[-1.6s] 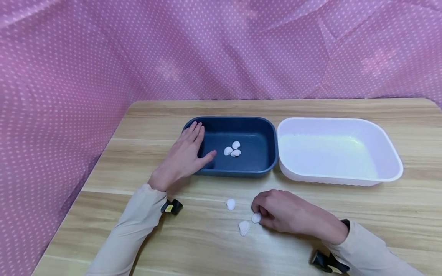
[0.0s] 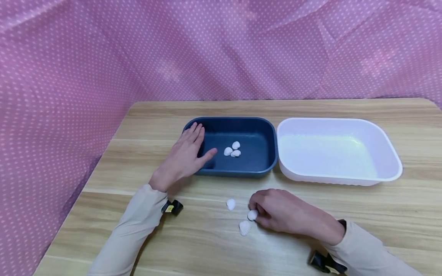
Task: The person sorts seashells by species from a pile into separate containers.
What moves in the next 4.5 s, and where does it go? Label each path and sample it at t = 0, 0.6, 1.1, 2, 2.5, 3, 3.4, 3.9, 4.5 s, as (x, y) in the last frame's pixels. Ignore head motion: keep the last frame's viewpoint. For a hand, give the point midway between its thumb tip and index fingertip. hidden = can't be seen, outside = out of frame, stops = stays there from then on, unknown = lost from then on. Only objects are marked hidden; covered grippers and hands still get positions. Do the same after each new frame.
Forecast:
small white seashell: (253, 215) (249, 209) (246, 191) (209, 168) stops
small white seashell: (231, 204) (231, 204) (231, 204) (231, 204) (231, 204) (231, 205) (236, 207) (240, 211) (244, 216)
right hand: (252, 215) (248, 211) (246, 192) (248, 166) (241, 198) (229, 205) (230, 207) (235, 215) (241, 215)

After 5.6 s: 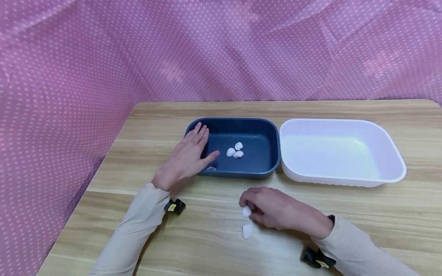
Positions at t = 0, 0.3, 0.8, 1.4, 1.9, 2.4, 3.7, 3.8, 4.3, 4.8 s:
small white seashell: (247, 212) (247, 212) (247, 211) (248, 210) (248, 209) (247, 209) (247, 199) (247, 195) (245, 176) (244, 166)
right hand: (244, 213) (244, 212) (245, 211) (245, 212) (246, 211) (244, 210) (244, 201) (244, 198) (244, 177) (242, 167)

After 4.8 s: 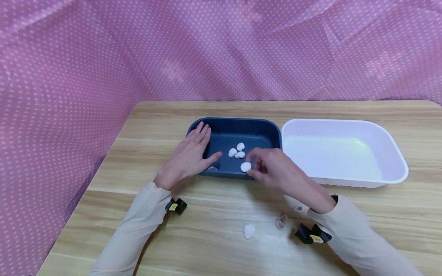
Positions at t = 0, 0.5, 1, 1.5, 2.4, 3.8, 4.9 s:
small white seashell: (246, 166) (243, 154) (248, 150) stops
right hand: (244, 167) (241, 155) (246, 150) (248, 149) (246, 149) (256, 191) (245, 229)

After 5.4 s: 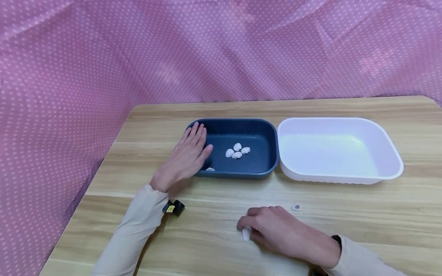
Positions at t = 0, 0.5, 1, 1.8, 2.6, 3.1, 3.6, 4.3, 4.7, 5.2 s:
larger white seashell: (247, 233) (252, 224) (256, 218) (254, 227) (252, 223) (250, 224) (250, 225) (249, 224) (249, 224) (250, 220)
right hand: (241, 232) (249, 225) (251, 219) (251, 227) (249, 223) (248, 224) (248, 224) (247, 223) stops

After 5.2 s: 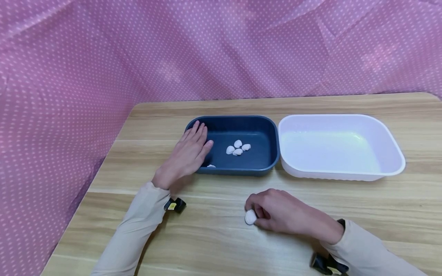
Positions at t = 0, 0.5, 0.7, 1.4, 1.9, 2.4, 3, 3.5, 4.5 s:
larger white seashell: (251, 217) (251, 212) (251, 212) (251, 210) (252, 208) (253, 208) (250, 198) (245, 190) (248, 166)
right hand: (248, 217) (247, 212) (248, 212) (248, 211) (249, 208) (250, 210) (248, 199) (243, 189) (246, 166)

